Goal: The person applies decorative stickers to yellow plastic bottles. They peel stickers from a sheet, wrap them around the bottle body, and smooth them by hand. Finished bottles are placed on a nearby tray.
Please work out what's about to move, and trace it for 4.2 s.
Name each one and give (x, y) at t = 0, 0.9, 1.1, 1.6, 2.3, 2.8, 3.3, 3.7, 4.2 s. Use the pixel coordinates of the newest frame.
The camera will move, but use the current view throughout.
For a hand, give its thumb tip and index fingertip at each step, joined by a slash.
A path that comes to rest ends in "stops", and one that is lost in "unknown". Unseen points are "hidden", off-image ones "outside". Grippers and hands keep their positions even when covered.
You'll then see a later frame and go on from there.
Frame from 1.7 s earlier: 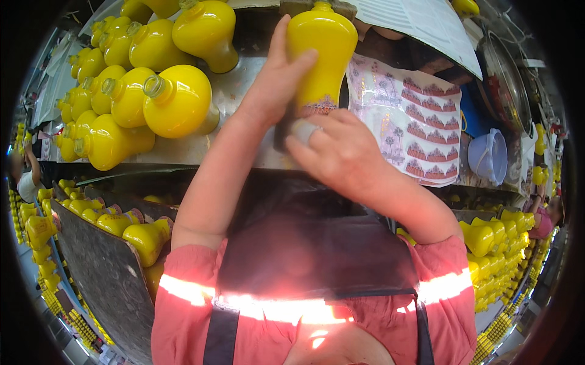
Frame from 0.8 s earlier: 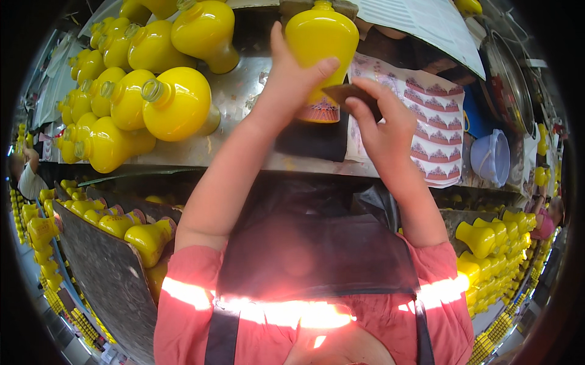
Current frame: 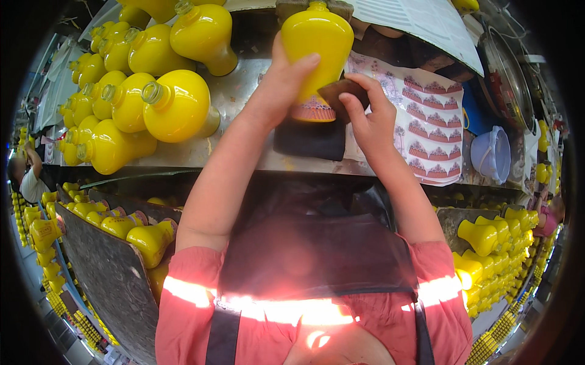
flat brown scraper: (342, 96) (330, 105) (327, 107) (355, 94) (351, 73) (345, 135) (355, 126) hidden hidden
left hand: (316, 54)/(302, 29) (315, 60)/(282, 26) (322, 57)/(281, 27) (322, 71)/(280, 35) (306, 97)/(285, 55) (303, 100)/(285, 56) (296, 79)/(275, 42) (311, 66)/(280, 37) (303, 78)/(287, 46)
right hand: (342, 93)/(349, 76) (301, 155)/(291, 146) (332, 115)/(331, 95) (356, 94)/(365, 78) (354, 72)/(360, 57) (328, 91)/(347, 61) (341, 78)/(351, 51) (326, 101)/(329, 75) (294, 311)/(279, 289)

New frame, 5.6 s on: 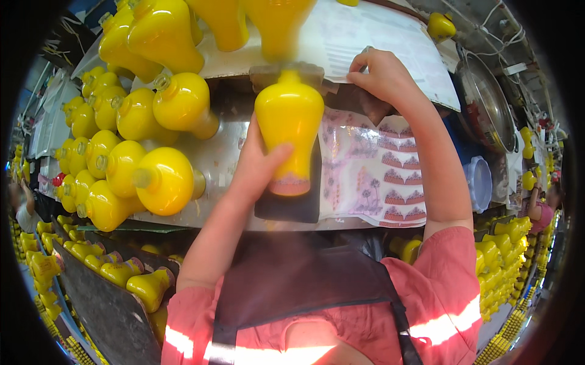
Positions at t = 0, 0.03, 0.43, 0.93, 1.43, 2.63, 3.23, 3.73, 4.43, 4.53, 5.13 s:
yellow vase-shaped bottle: (290, 130) (289, 130) (287, 131) (284, 130) (287, 131) (277, 130) (276, 133) (277, 133) (281, 132) (278, 132) (288, 129)
flat brown scraper: (375, 108) (375, 106) (421, 94) (392, 94) (458, 53) (527, 158) (448, 119) (445, 129) (439, 142) (437, 139) (444, 129)
white translucent cover sheet: (388, 50) (390, 48) (395, 27) (402, 39) (427, 24) (527, 123) hidden hidden hidden hidden hidden
left hand: (289, 146)/(272, 106) (289, 146)/(272, 106) (285, 146)/(250, 104) (281, 149)/(262, 110) (281, 152)/(249, 106) (267, 144)/(237, 105) (270, 149)/(245, 112) (271, 148)/(244, 114) (275, 146)/(243, 105) (271, 145)/(241, 107) (257, 125)/(233, 94)
right hand: (353, 75)/(357, 73) (353, 75)/(357, 74) (435, 58)/(438, 63) (383, 61)/(393, 62) (463, 21)/(456, 16) (541, 147)/(539, 143) (457, 87)/(456, 82) (494, 90)/(494, 100) (438, 113)/(439, 91) (433, 112)/(436, 88) (442, 94)/(444, 95)

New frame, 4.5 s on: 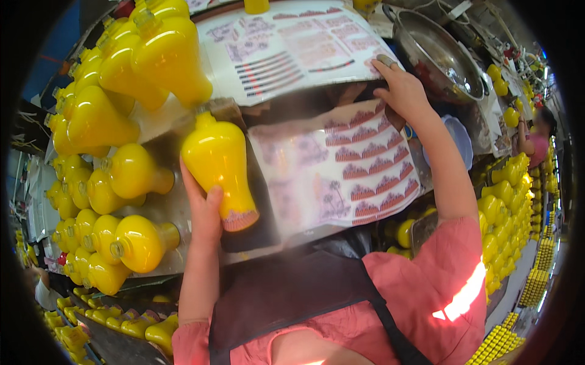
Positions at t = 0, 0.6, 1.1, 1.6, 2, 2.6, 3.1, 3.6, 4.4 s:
yellow vase-shaped bottle: (220, 170) (219, 170) (219, 170) (219, 170) (227, 163) (230, 164) (228, 166) (224, 170) (231, 163)
flat brown scraper: (393, 115) (396, 103) (362, 204) (308, 223) (311, 226) (262, 160) (256, 185) (258, 190) (289, 207)
clear decal with red lettering: (376, 64) (380, 65) (300, 140) (239, 209) (232, 196) (224, 162) (219, 165) (214, 167) (227, 157)
left hand: (217, 185)/(185, 156) (193, 174)/(166, 153) (296, 145)/(297, 130) (233, 197)/(220, 163) (221, 165)/(192, 136) (240, 183)/(194, 149) (238, 181)/(191, 148) (237, 169)/(205, 129) (215, 184)/(190, 150)
right hand: (380, 88)/(375, 63) (381, 67)/(385, 66) (339, 158)/(303, 123) (263, 180)/(259, 167) (263, 180)/(266, 173) (224, 125)/(229, 117) (230, 154)/(210, 136) (231, 156)/(210, 129) (253, 176)/(259, 127)

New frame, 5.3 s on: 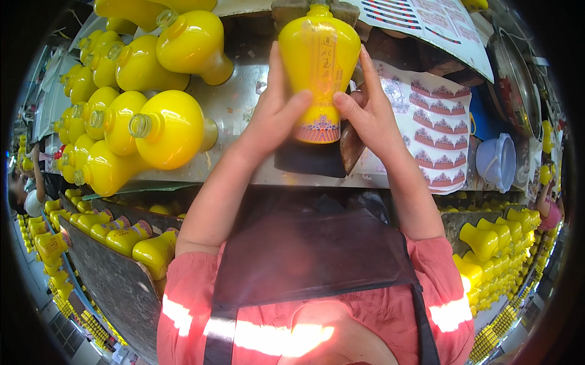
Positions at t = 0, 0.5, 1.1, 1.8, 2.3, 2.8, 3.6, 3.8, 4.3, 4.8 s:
flat brown scraper: (352, 143) (360, 100) (385, 37) (361, 82) (358, 77) (347, 102) (370, 91) (376, 90) (386, 53) (326, 8)
left hand: (309, 92)/(276, 45) (333, 92)/(293, 23) (332, 90)/(291, 22) (307, 97)/(276, 51) (305, 95)/(274, 46) (313, 27)/(310, 20) (314, 25)/(311, 22) (313, 23)/(309, 18) (304, 33)/(300, 15) (324, 46)/(295, 13)
right hand: (333, 96)/(356, 54) (339, 56)/(326, 29) outside (357, 96)/(370, 71) (350, 88)/(366, 64) (334, 51)/(331, 34) (338, 34)/(334, 26) (339, 31)/(334, 27) (375, 16)/(359, 14) (329, 8)/outside

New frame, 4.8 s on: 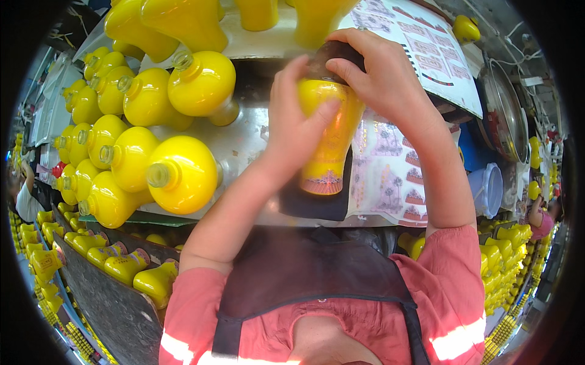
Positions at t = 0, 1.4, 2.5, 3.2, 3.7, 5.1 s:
flat brown scraper: (335, 61) (342, 121) (341, 150) (332, 61) (359, 84) (353, 57)
clear decal with red lettering: (336, 115) (336, 118) (324, 117) (337, 122) stops
left hand: (330, 100)/(304, 62) (277, 72)/(322, 67) (296, 83)/(307, 70) (337, 87)/(314, 64) (317, 87)/(310, 77) (332, 112)/(302, 63)
right hand: (337, 61)/(336, 43) (352, 147)/(349, 136) (349, 141)/(356, 127) (337, 57)/(334, 40) (362, 80)/(368, 61) (352, 49)/(350, 33)

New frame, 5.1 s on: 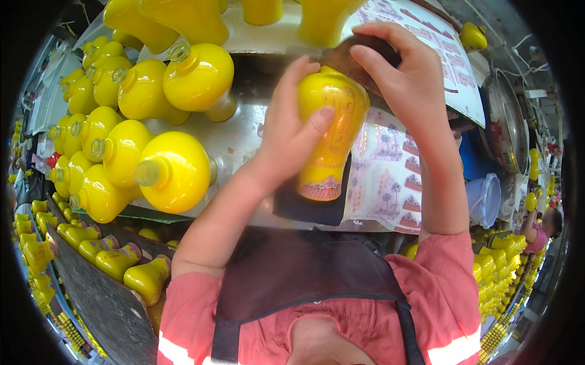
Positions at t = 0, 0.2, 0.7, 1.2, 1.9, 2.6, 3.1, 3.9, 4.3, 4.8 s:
flat brown scraper: (358, 57) (360, 74) (330, 122) (327, 180) (377, 83) (336, 62) (342, 132) (355, 151) (366, 134) (347, 184)
clear decal with red lettering: (336, 120) (337, 120) (332, 115) (327, 116) (327, 117) (334, 119) (324, 115) (323, 117) (321, 116) (319, 113)
left hand: (333, 113)/(305, 61) (336, 101)/(314, 58) (311, 66)/(314, 50) (323, 77)/(313, 65) (311, 86)/(309, 65) (334, 103)/(309, 57) (307, 63)/(314, 59) (308, 83)/(311, 67) (305, 81)/(308, 66) (317, 121)/(282, 84)
right hand: (358, 48)/(357, 32) (360, 66)/(362, 53) (342, 151)/(332, 137) (343, 187)/(340, 184) (362, 93)/(372, 72) (337, 54)/(335, 42) (345, 150)/(346, 143) (352, 157)/(360, 148) (361, 139)/(372, 127) (331, 141)/(335, 111)

